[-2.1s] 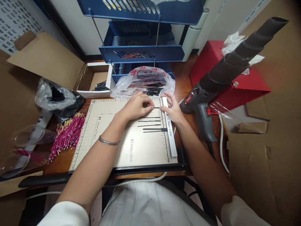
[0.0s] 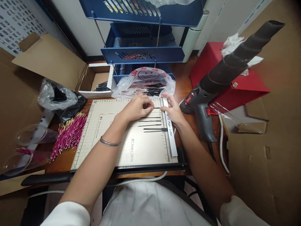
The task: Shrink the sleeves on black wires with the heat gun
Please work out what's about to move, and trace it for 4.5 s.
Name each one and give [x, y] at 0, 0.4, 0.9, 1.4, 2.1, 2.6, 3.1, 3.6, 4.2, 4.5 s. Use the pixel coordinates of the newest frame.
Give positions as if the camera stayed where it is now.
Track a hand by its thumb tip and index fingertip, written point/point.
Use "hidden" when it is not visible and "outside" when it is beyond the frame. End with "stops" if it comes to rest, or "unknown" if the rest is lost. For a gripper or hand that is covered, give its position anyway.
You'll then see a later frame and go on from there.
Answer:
black wire with sleeve: [150, 117] [150, 117] [150, 117] [150, 117] [150, 117] [150, 117] [154, 117] [155, 113] [155, 110] [155, 110]
left hand: [152, 107]/[153, 109] [153, 107]/[154, 109] [154, 107]/[154, 109] [154, 107]/[153, 109] [153, 107]/[153, 109] [153, 107]/[153, 109] [153, 115]/[153, 117] [153, 112]/[154, 114] [153, 110]/[151, 112] [153, 110]/[151, 112]

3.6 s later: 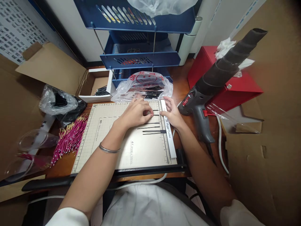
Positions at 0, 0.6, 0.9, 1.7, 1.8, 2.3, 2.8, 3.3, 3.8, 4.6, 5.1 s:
black wire with sleeve: [150, 123] [150, 123] [150, 123] [150, 123] [150, 123] [150, 123] [154, 122] [154, 116] stops
left hand: [152, 114]/[152, 117] [151, 112]/[150, 115] [151, 112]/[150, 114] [152, 112]/[151, 114] [152, 112]/[151, 114] [152, 115]/[151, 117] [152, 121]/[152, 124] [152, 115]/[151, 118] stops

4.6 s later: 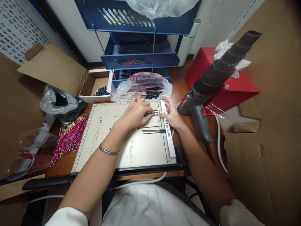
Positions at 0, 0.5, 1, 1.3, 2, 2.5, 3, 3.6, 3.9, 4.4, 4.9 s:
black wire with sleeve: [149, 127] [149, 127] [152, 127] [154, 125] [155, 118] stops
left hand: [152, 114]/[151, 116] [152, 113]/[151, 116] [154, 123]/[151, 124] [152, 125]/[152, 126] [153, 116]/[151, 119] [153, 115]/[152, 118] [153, 115]/[152, 119] [153, 116]/[151, 118] [153, 115]/[152, 117] [157, 126]/[156, 127] [155, 129]/[154, 131]

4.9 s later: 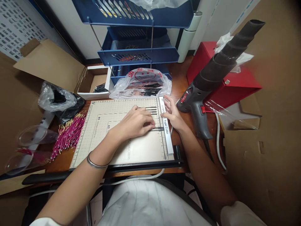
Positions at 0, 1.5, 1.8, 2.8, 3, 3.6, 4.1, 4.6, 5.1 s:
black wire with sleeve: [155, 127] [153, 116] stops
black wire with sleeve: [155, 128] [155, 128] [155, 128] [155, 128] [155, 128] [156, 128] [153, 123] [153, 120] [153, 119]
left hand: [153, 126]/[153, 128] [150, 115]/[148, 117] [150, 116]/[148, 118] [152, 115]/[150, 117] [152, 116]/[150, 117] [156, 127]/[154, 130] [152, 121]/[149, 124] [150, 119]/[148, 121] [150, 118]/[149, 120]

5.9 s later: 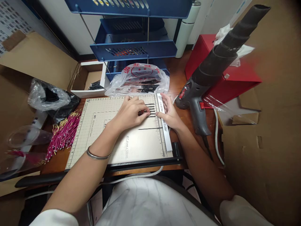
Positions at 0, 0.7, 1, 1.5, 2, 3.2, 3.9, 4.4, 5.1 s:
black wire with sleeve: [150, 129] [150, 129] [150, 129] [150, 129] [150, 129] [150, 120] stops
left hand: [150, 113]/[148, 115] [149, 114]/[148, 116] [149, 116]/[147, 119] [149, 116]/[147, 118] [151, 118]/[148, 118] [147, 119]/[146, 122] [150, 118]/[148, 121] [149, 115]/[147, 118] [149, 114]/[147, 117]

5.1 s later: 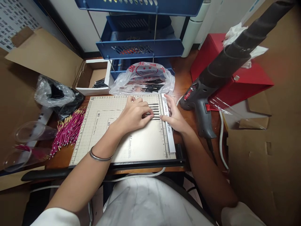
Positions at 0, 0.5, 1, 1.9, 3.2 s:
dark gray heat gun: [218, 68] [218, 68] [214, 74] [216, 75] hidden
left hand: [153, 114]/[151, 117] [144, 123]/[145, 119] [142, 139]/[137, 117] [141, 139]/[139, 122] [142, 139]/[138, 120]
right hand: [158, 117]/[162, 94] [205, 114]/[218, 102] [201, 119]/[205, 105] [216, 90]/[199, 79] unknown

